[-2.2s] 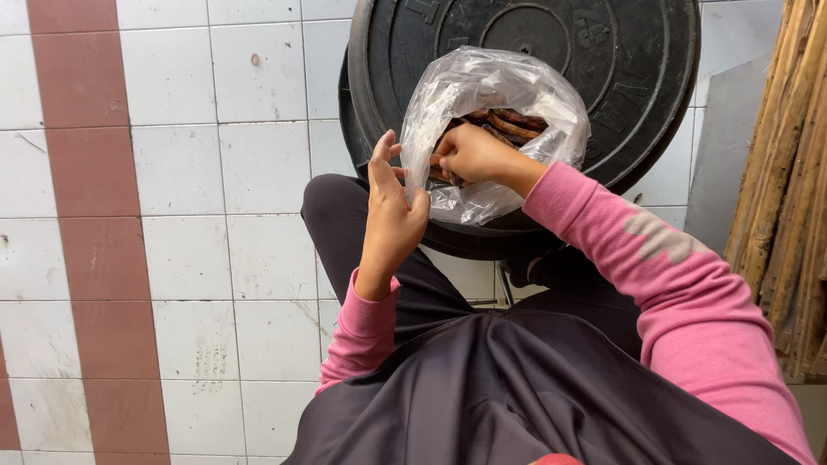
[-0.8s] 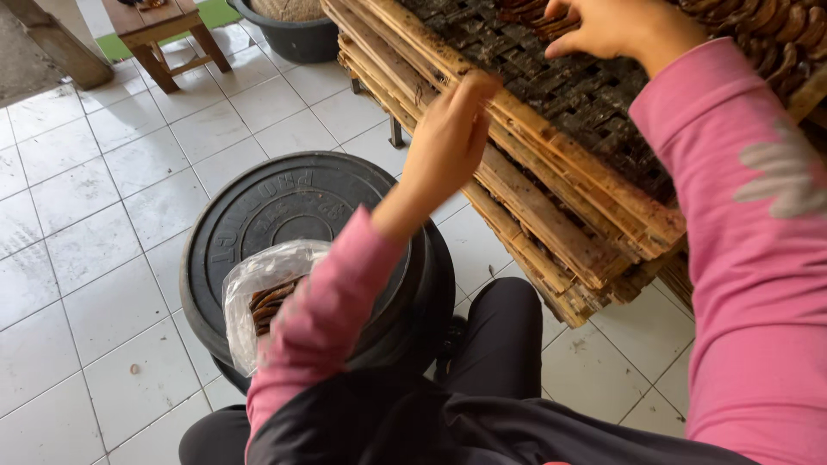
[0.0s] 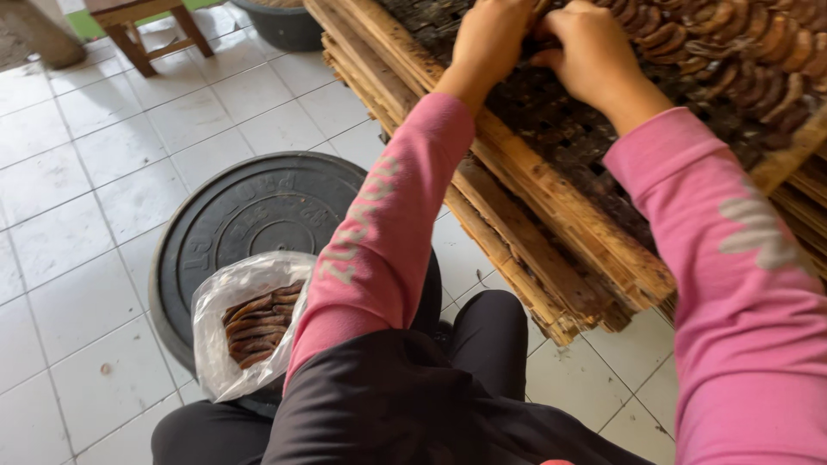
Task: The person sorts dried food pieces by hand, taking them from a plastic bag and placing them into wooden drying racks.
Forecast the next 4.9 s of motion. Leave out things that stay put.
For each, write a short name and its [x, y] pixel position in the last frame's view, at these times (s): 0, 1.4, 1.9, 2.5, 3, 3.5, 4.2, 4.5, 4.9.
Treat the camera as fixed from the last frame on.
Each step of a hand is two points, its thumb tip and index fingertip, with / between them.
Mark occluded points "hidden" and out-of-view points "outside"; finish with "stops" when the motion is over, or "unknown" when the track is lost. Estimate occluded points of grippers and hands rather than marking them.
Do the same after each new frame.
bunch of dried banana strips: [540, 18] outside outside [429, 265] [313, 373] [239, 425] [245, 424] [238, 426] [238, 429]
left hand: [519, 28]/[528, 8] [560, 1]/outside outside [397, 220]/[478, 206] [320, 370]/[315, 346] [266, 407]/[244, 397] [264, 409]/[237, 399] [255, 414]/[229, 405] [253, 415]/[226, 407]
right hand: [535, 59]/[537, 35] [562, 9]/outside outside [459, 327]/[442, 313] [344, 399]/[338, 370] [300, 333]/[288, 327] [334, 332]/[334, 327] [307, 347]/[311, 342] [304, 375]/[305, 363]

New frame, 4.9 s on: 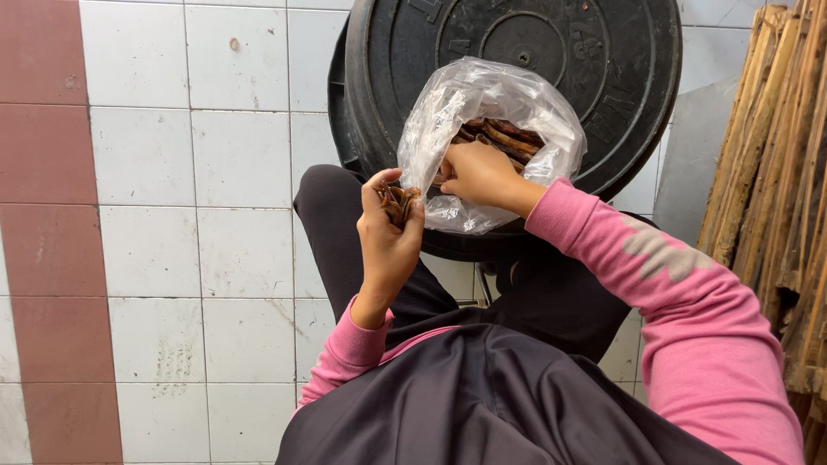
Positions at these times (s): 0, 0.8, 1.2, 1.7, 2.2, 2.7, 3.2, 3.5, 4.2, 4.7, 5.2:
bunch of dried banana strips: [397, 203] [362, 190] [437, 124] [394, 141] [417, 135] [431, 115] [441, 93] [453, 84] [450, 82] [408, 114] [423, 115]
left hand: [418, 199]/[395, 172] [386, 179]/[352, 145] [438, 122]/[424, 76] [396, 135]/[387, 88] [431, 125]/[419, 89] [451, 109]/[440, 80] [454, 74]/[457, 53] [477, 81]/[471, 61] [482, 85]/[472, 68] [446, 133]/[401, 77] [431, 123]/[414, 75]
right hand: [443, 184]/[449, 172] [430, 170]/[442, 165] [459, 125]/[459, 111] [446, 150]/[445, 138] [437, 155]/[442, 153] [464, 124]/[460, 106] [449, 149]/[445, 140] [437, 143]/[438, 134] [485, 117]/[483, 76] [485, 129]/[473, 127] [443, 147]/[441, 143]

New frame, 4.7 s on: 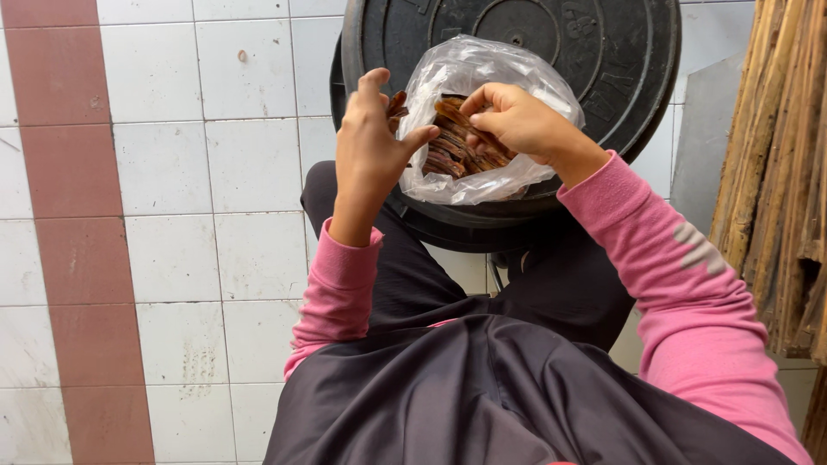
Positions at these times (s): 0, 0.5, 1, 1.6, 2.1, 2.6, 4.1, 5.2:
bunch of dried banana strips: [394, 110] [408, 110] [399, 95] [379, 108] [388, 97] [398, 91] [417, 115] [446, 89]
left hand: [433, 127]/[385, 74] [417, 117]/[396, 71] [408, 114]/[378, 51] [386, 89]/[348, 59] [378, 92]/[342, 53] [396, 87]/[369, 46] [417, 117]/[398, 72] [451, 77]/[418, 39]
right hand: [474, 120]/[462, 119] [437, 142]/[435, 138] [448, 99]/[449, 106] [471, 102]/[465, 96] [448, 116]/[444, 116] [446, 144]/[452, 140] [442, 127]/[443, 124] [444, 117]/[454, 87]

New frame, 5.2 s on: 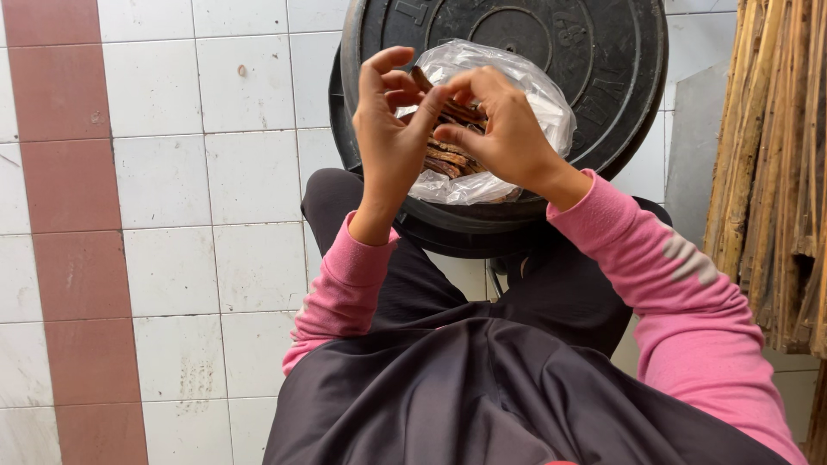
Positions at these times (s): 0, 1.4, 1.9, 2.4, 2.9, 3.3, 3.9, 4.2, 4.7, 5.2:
bunch of dried banana strips: [442, 98] [444, 123] [442, 125] hidden hidden hidden hidden hidden hidden hidden
left hand: [446, 87]/[414, 51] [409, 121]/[416, 84] [420, 121]/[417, 83] [243, 221]/[229, 220] [286, 332]/[275, 341] [270, 217]/[275, 195] [234, 163]/[253, 150] [255, 160]/[271, 149] [336, 131]/[339, 120] [407, 91]/[396, 59]
right hand: [440, 125]/[450, 96] [443, 111]/[436, 125] [441, 126]/[450, 125] [449, 128]/[449, 122] [458, 107]/[450, 106] [637, 227]/[607, 212] [635, 176]/[614, 172] [614, 169]/[598, 166] [614, 151]/[598, 152] [657, 314]/[648, 285]

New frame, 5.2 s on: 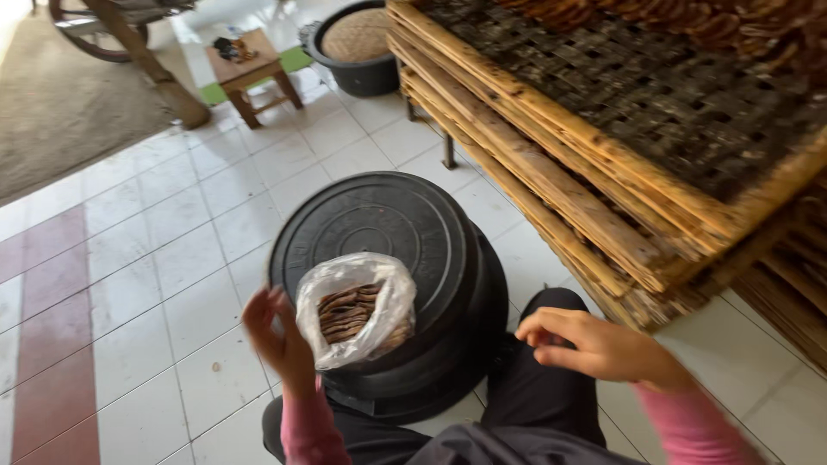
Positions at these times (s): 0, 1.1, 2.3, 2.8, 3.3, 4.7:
bunch of dried banana strips: hidden outside outside [490, 22] hidden [290, 282]
dark dried banana strip: hidden hidden outside outside hidden [368, 265]
left hand: [289, 301]/[273, 289] outside outside [460, 8]/outside [501, 43]/[486, 32] [326, 274]/[299, 272]
right hand: [543, 351]/[528, 334] [553, 23]/outside outside outside unknown

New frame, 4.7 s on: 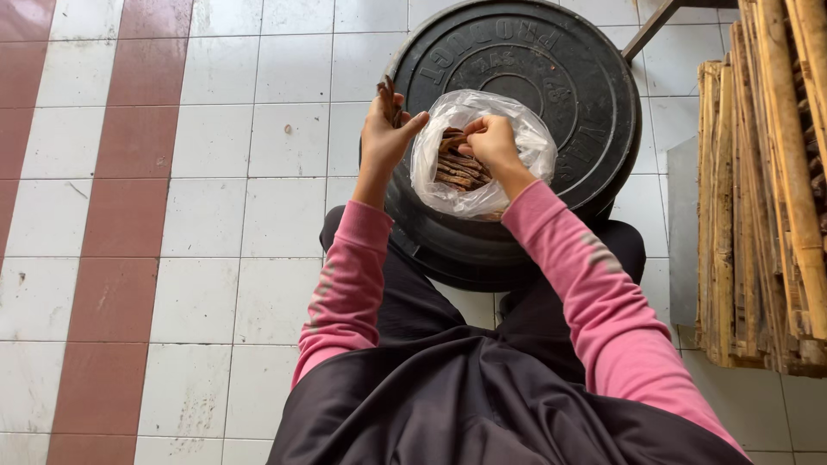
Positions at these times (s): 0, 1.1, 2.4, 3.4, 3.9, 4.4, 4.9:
bunch of dried banana strips: [389, 101] [406, 114] [427, 88] [428, 95] [379, 75] [456, 78] [455, 72]
dark dried banana strip: hidden hidden hidden [436, 94] [493, 122] [443, 136] hidden
left hand: [429, 115]/[400, 97] [405, 104]/[402, 83] [433, 94]/[423, 84] [423, 80]/[441, 58] [412, 65]/[404, 57] [450, 89]/[443, 78] [459, 83]/[446, 68]
right hand: [469, 139]/[465, 132] [438, 123]/[442, 114] [449, 134]/[437, 125] [445, 106]/[427, 86] [494, 114]/[480, 106] [447, 133]/[447, 123] [446, 125]/[446, 120]

